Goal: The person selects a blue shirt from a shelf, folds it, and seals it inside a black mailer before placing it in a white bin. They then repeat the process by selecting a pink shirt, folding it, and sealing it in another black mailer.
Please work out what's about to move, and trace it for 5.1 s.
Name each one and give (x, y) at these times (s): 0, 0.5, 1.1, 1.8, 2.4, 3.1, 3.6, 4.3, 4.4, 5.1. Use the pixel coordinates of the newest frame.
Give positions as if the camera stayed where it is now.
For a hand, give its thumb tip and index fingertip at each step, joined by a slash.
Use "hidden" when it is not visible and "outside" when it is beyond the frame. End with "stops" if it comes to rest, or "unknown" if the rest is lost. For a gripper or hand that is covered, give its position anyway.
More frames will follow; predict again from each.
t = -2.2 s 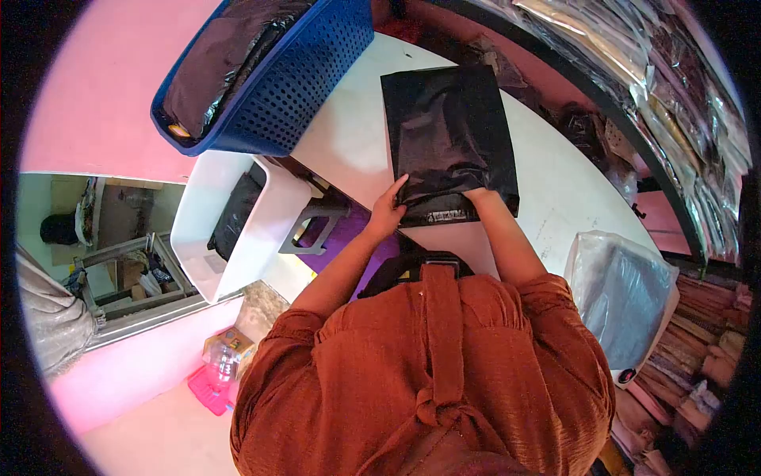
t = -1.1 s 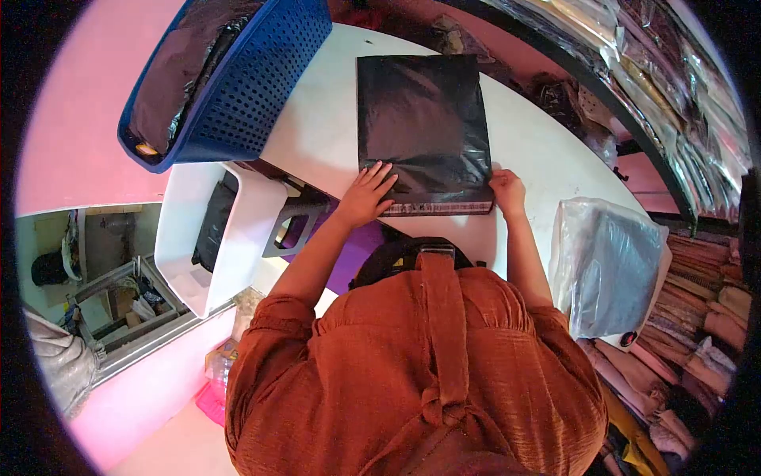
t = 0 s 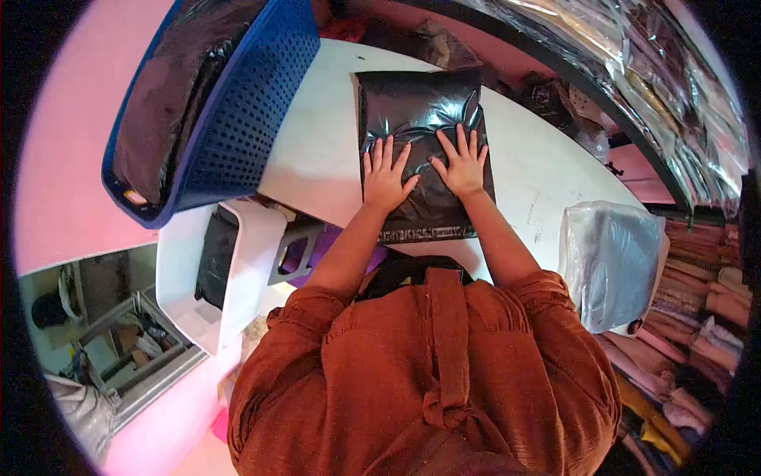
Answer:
black plastic mailer: (423, 149) (416, 143) (417, 142) (421, 155) (423, 147) (422, 143) (422, 138) (421, 135) stops
left hand: (416, 176)/(407, 144) (409, 124)/(407, 101) (406, 122)/(398, 93) (345, 207)/(368, 189) (350, 211)/(372, 190) (346, 211)/(368, 188) (356, 195)/(369, 172) (397, 192)/(408, 166) (397, 194)/(407, 164) (362, 181)/(376, 147)
right hand: (431, 159)/(439, 132) (422, 118)/(430, 96) (428, 111)/(440, 87) (495, 200)/(491, 177) (492, 203)/(475, 192) (480, 208)/(472, 196) (478, 201)/(476, 191) (475, 176)/(484, 185) (478, 178)/(485, 181) (429, 190)/(432, 162)

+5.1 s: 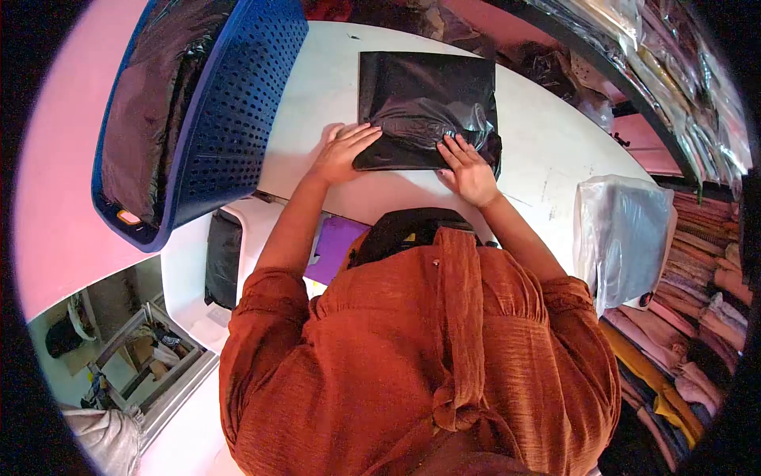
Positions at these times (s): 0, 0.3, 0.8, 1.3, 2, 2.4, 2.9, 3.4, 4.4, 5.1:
black plastic mailer: (428, 109) (428, 111) (460, 84) (433, 147) (435, 142) (436, 146) (396, 103) (179, 49) (182, 103) (183, 102)
left hand: (369, 168)/(381, 131) (358, 152)/(380, 132) (362, 73)/(365, 73) (375, 100)/(354, 84) (389, 120)/(395, 110) (377, 148)/(377, 127) (324, 154)/(314, 123) (80, 224)/(51, 218) (106, 184)/(98, 182) (104, 179)/(92, 174)
right hand: (440, 173)/(441, 144) (466, 176)/(470, 147) (564, 97)/(564, 94) (495, 103)/(512, 90) (491, 122)/(487, 113) (482, 131)/(479, 114) (469, 92)/(457, 67) unknown

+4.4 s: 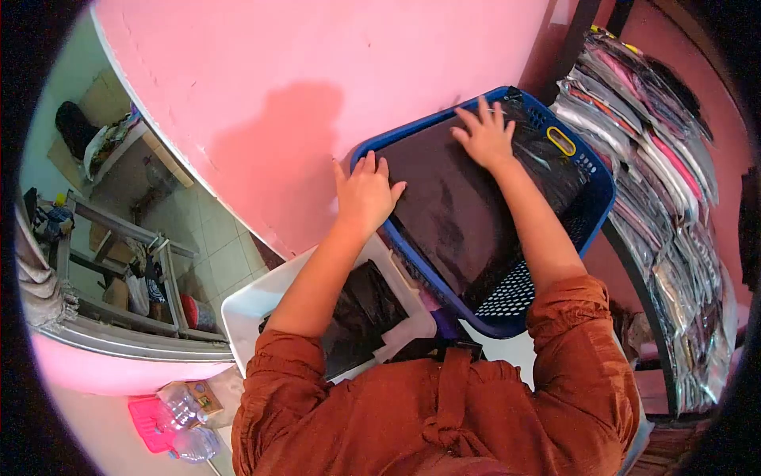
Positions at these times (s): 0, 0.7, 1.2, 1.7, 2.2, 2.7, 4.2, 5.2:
black plastic mailer: (458, 196) (464, 199) (485, 187) (493, 183) stops
left hand: (399, 184)/(379, 162) (404, 178)/(379, 146) (471, 248)/(468, 209) (616, 357)/(626, 327) (527, 348)/(533, 326) (577, 324)/(588, 316) (685, 265)/(696, 262) (684, 263)/(693, 262)
right hand: (457, 131)/(461, 109) (554, 160)/(556, 140) (584, 366)/(588, 362) (577, 416)/(586, 413) (589, 407)/(593, 404) (662, 351)/(662, 347) (688, 295)/(695, 289) (692, 290)/(693, 287)

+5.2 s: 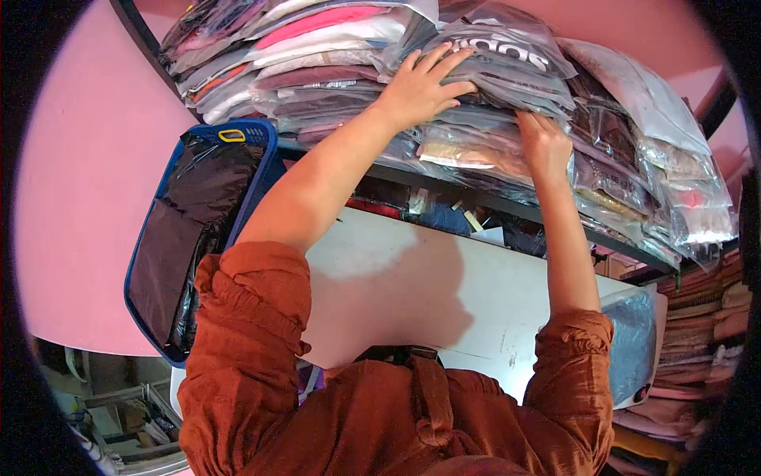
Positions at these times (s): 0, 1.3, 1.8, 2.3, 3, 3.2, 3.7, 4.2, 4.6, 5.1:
left hand: (456, 104)/(472, 88) (350, 80)/(343, 80) (334, 148)/(346, 131) (339, 151)/(348, 132) (324, 140)/(323, 115) (325, 135)/(318, 118) (327, 138)/(324, 120) stops
right hand: (525, 123)/(522, 118) (522, 105)/(531, 108) (519, 122)/(525, 116) (472, 147)/(468, 134) (346, 133)/(345, 126) (344, 132)/(345, 126) (341, 132)/(345, 126) (347, 131)/(350, 128) (343, 130)/(347, 126) (366, 138)/(368, 134)

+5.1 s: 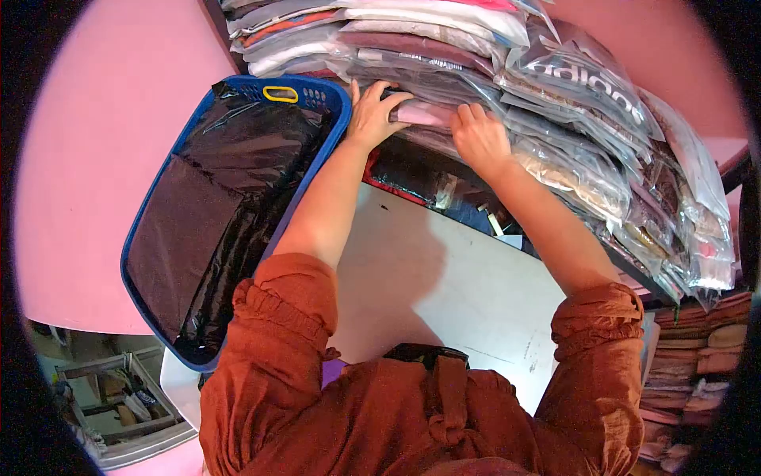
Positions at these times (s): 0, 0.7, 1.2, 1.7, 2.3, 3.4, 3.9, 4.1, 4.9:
pink shirt in clear bag: (426, 114) (429, 113) (431, 125) (442, 140) (452, 227) (432, 316) (440, 301) (479, 272) (447, 296)
left hand: (403, 125)/(411, 98) (406, 124)/(406, 95) (401, 126)/(414, 104) (399, 118)/(414, 96) (402, 127)/(416, 100) (381, 294)/(369, 278) (403, 260)/(398, 253) (420, 252)/(418, 232) (384, 355)/(395, 350)
right hand: (459, 132)/(461, 128) (453, 122)/(454, 119) (451, 134)/(446, 125) (456, 173)/(456, 166) (468, 341)/(456, 326) (494, 300)/(500, 294) (496, 268)/(497, 261) (555, 273)/(559, 258) (479, 371)/(478, 364)

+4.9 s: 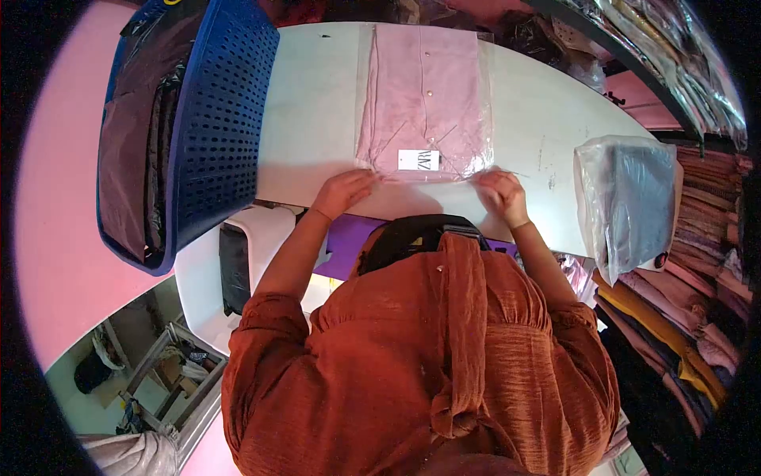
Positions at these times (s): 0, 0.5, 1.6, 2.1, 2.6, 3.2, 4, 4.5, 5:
pink shirt in clear bag: (424, 105) (425, 103) (424, 100) (425, 98) (423, 137) (427, 121) stops
left hand: (368, 190)/(377, 178) (368, 151)/(359, 145) (371, 177)/(374, 150) (362, 168)/(373, 148) (347, 154)/(349, 148) (367, 92)/(361, 92) (417, 126)/(412, 88) stops
right hand: (486, 188)/(483, 178) (486, 162)/(489, 159) (473, 179)/(477, 156) (484, 175)/(478, 157) (509, 175)/(517, 158) (493, 102)/(496, 93) (430, 125)/(441, 94) stops

